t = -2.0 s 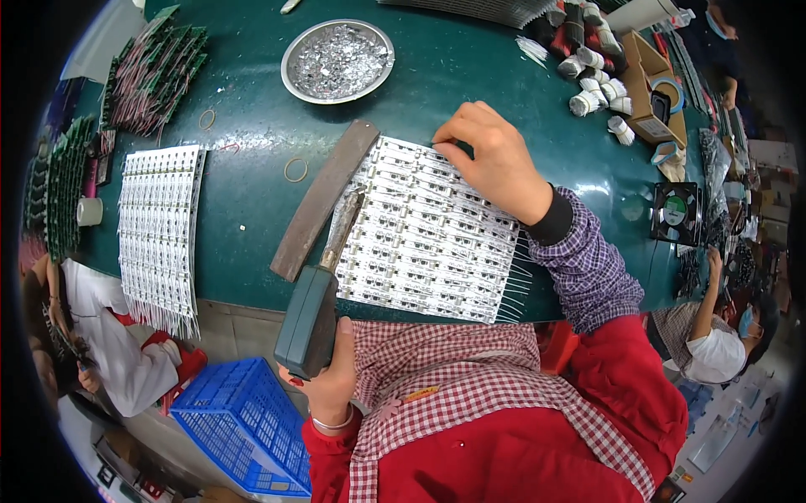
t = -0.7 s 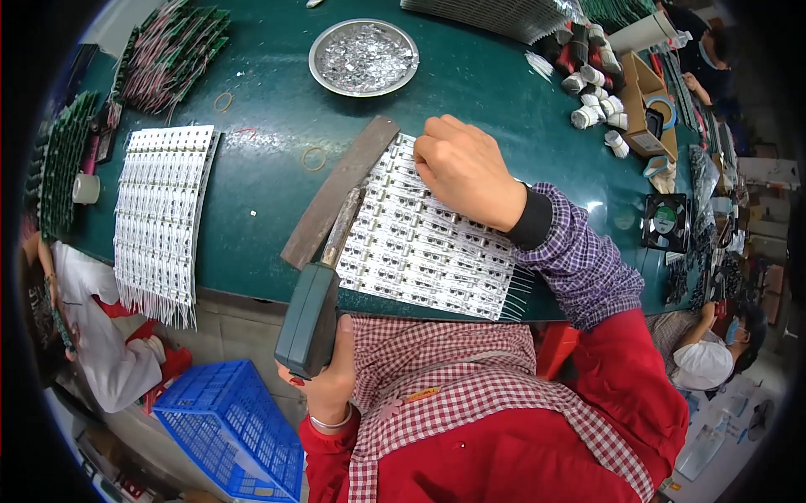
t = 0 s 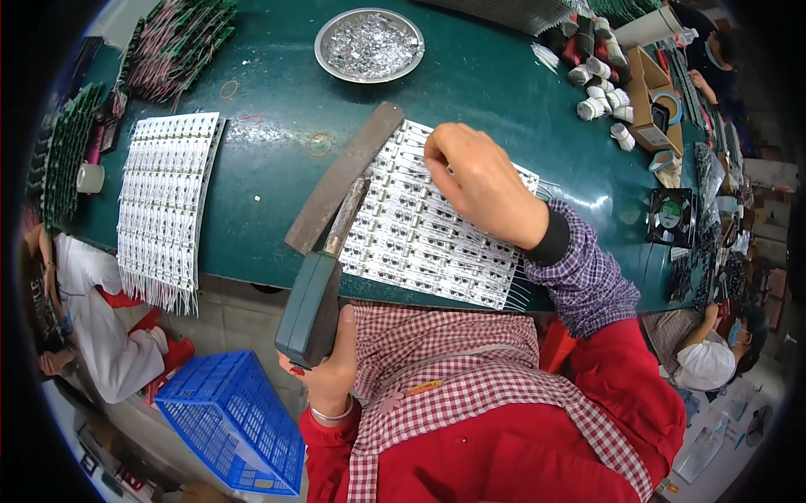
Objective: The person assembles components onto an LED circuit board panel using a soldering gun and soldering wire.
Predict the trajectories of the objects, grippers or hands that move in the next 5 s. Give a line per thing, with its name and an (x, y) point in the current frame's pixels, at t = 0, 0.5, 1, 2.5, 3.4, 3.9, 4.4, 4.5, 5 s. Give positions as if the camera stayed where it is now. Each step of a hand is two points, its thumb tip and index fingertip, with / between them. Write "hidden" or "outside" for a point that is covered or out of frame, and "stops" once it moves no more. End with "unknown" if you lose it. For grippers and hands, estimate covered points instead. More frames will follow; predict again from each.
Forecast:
dark green soldering gun: (314, 297) (324, 294) (333, 288) (315, 280) (313, 294) (328, 291) (337, 291) stops
left hand: (339, 311)/(318, 291) (349, 310)/(327, 291) (362, 308)/(343, 300) (336, 296)/(319, 280) (335, 310)/(313, 294) (358, 317)/(326, 300) (367, 310)/(339, 299) (361, 310)/(341, 304) (359, 309)/(345, 305)
right hand: (432, 163)/(437, 159) (413, 191)/(415, 184) (412, 189)/(414, 185) (546, 69)/(543, 67) (428, 196)/(428, 187) (424, 204)/(422, 196) unknown

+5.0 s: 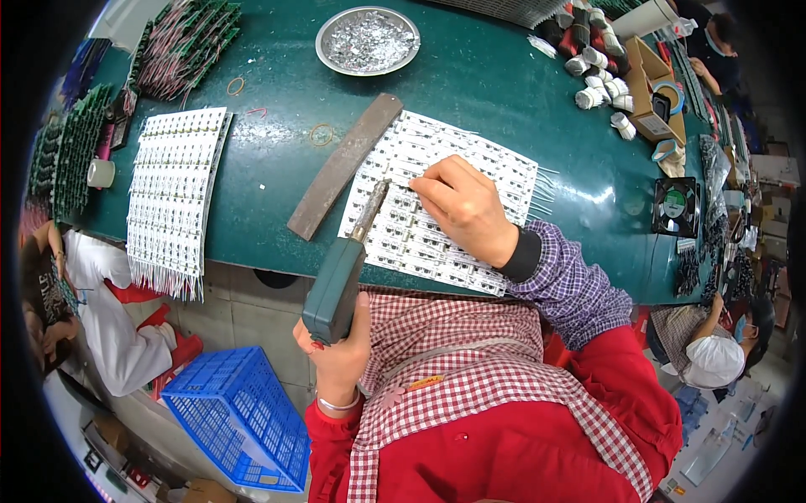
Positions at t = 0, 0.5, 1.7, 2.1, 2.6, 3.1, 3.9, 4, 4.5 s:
dark green soldering gun: (338, 279) (325, 291) (332, 287) (332, 287) (328, 292) (321, 300) (334, 294) (334, 293) (323, 304)
left hand: (359, 295)/(346, 292) (359, 305)/(343, 293) (360, 303)/(344, 297) (362, 306)/(349, 298) (361, 309)/(348, 303) (348, 311)/(332, 298) (360, 309)/(345, 304) (360, 312)/(345, 305) (355, 316)/(335, 304)
right hand: (424, 195)/(420, 186) (425, 195)/(419, 186) (420, 198)/(418, 192) (419, 198)/(416, 190) (421, 200)/(417, 192) (431, 214)/(425, 203) (417, 207)/(412, 199) (417, 207)/(413, 199) (424, 212)/(418, 204)

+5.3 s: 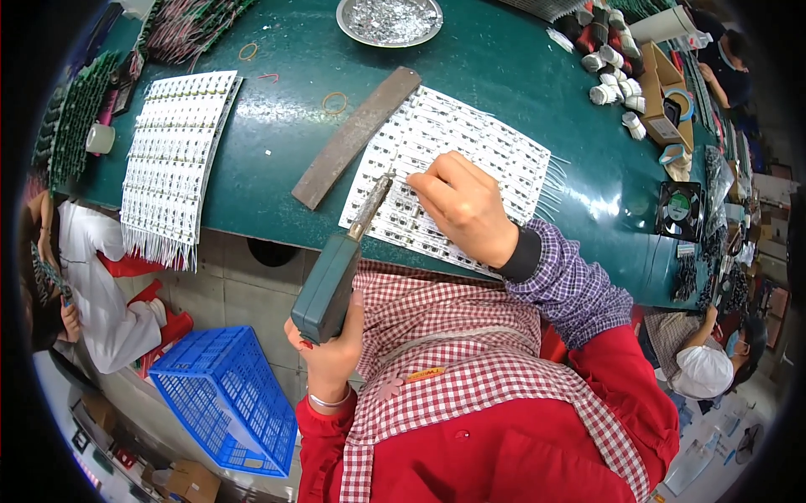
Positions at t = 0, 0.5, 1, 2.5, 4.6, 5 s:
dark green soldering gun: (330, 277) (320, 287) (331, 276) (326, 285) (317, 298) (319, 302)
left hand: (360, 295)/(342, 287) (349, 299)/(333, 287) (359, 293)/(344, 286) (351, 298)/(333, 293) (349, 312)/(333, 303) (351, 319)/(336, 312)

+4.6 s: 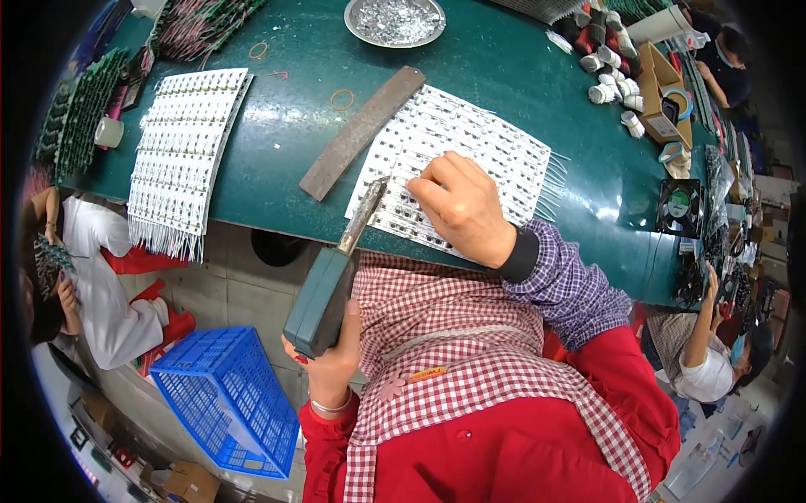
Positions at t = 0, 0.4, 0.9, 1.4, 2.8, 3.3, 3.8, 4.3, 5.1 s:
dark green soldering gun: (322, 290) (324, 295) (321, 304) (331, 308) (297, 276) (300, 284) (309, 293) (325, 294) (321, 301)
left hand: (354, 305)/(338, 297) (355, 313)/(341, 306) (352, 316)/(335, 307) (356, 322)/(341, 311) (334, 292)/(311, 269) (337, 300)/(313, 273) (342, 309)/(320, 284) (359, 316)/(336, 300) (353, 316)/(335, 302)
right hand: (423, 193)/(417, 187) (415, 204)/(410, 197) (412, 209)/(407, 203) (413, 213)/(407, 208) (560, 45)/(560, 46) (552, 47)/(556, 47) (415, 203)/(409, 193) stops

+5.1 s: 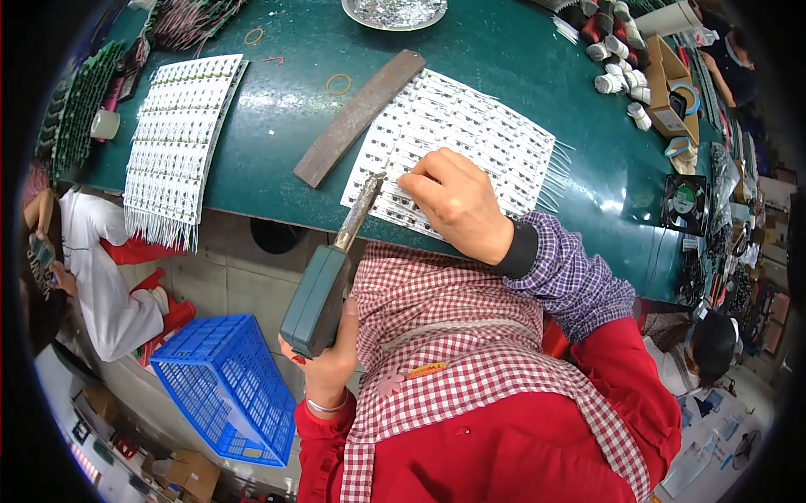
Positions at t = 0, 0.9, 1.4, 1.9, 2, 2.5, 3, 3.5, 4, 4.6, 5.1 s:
dark green soldering gun: (319, 290) (320, 291) (326, 290) (314, 299) (309, 301) (286, 276) (286, 156) (274, 106) (266, 287) (295, 258) (292, 253)
white LED panel with wires: (447, 162) (447, 162) (447, 162) (447, 162) (447, 162) (447, 162) (446, 168) (429, 199) (414, 220) (423, 229) (423, 227)
left hand: (351, 306)/(334, 292) (351, 305)/(336, 294) (354, 305)/(338, 295) (348, 312)/(329, 294) (335, 311)/(320, 295) (322, 287)/(296, 262) (317, 173)/(299, 143) (307, 117)/(306, 101) (303, 288)/(281, 267) (335, 271)/(310, 238) (332, 265)/(302, 231)
right hand: (416, 190)/(409, 182) (418, 189)/(406, 181) (417, 193)/(404, 184) (415, 195)/(402, 185) (415, 195)/(402, 185) (522, 69)/(524, 67) (450, 106)/(454, 85) (449, 146)/(465, 122) (444, 163)/(463, 139) (442, 407)/(414, 409) (431, 391)/(397, 388)

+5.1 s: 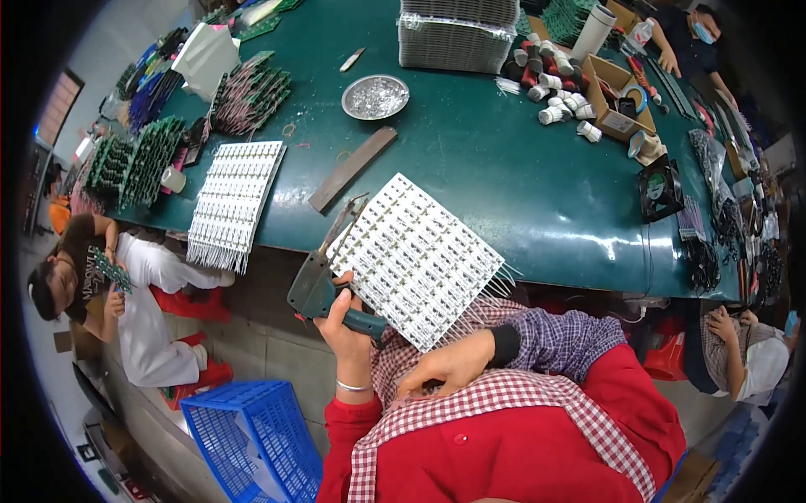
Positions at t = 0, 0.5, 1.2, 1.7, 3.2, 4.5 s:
dark green soldering gun: (315, 283) (283, 279) (214, 394) (219, 368) (232, 316) (246, 301)
white LED panel with wires: (416, 260) (390, 249) (233, 184) stops
white LED panel without wires: hidden hidden outside outside (465, 181) (444, 216)
left hand: (345, 292)/(324, 269) (314, 282)/(296, 267) (233, 384)/(219, 378) (242, 358)/(228, 348) (264, 314)/(251, 296) (278, 305)/(263, 287)
right hand: (435, 407)/(402, 405) (441, 263)/(423, 207) (257, 178)/(253, 169) (247, 200)/(245, 185) (509, 234)/(491, 211) (361, 185)/(341, 176)

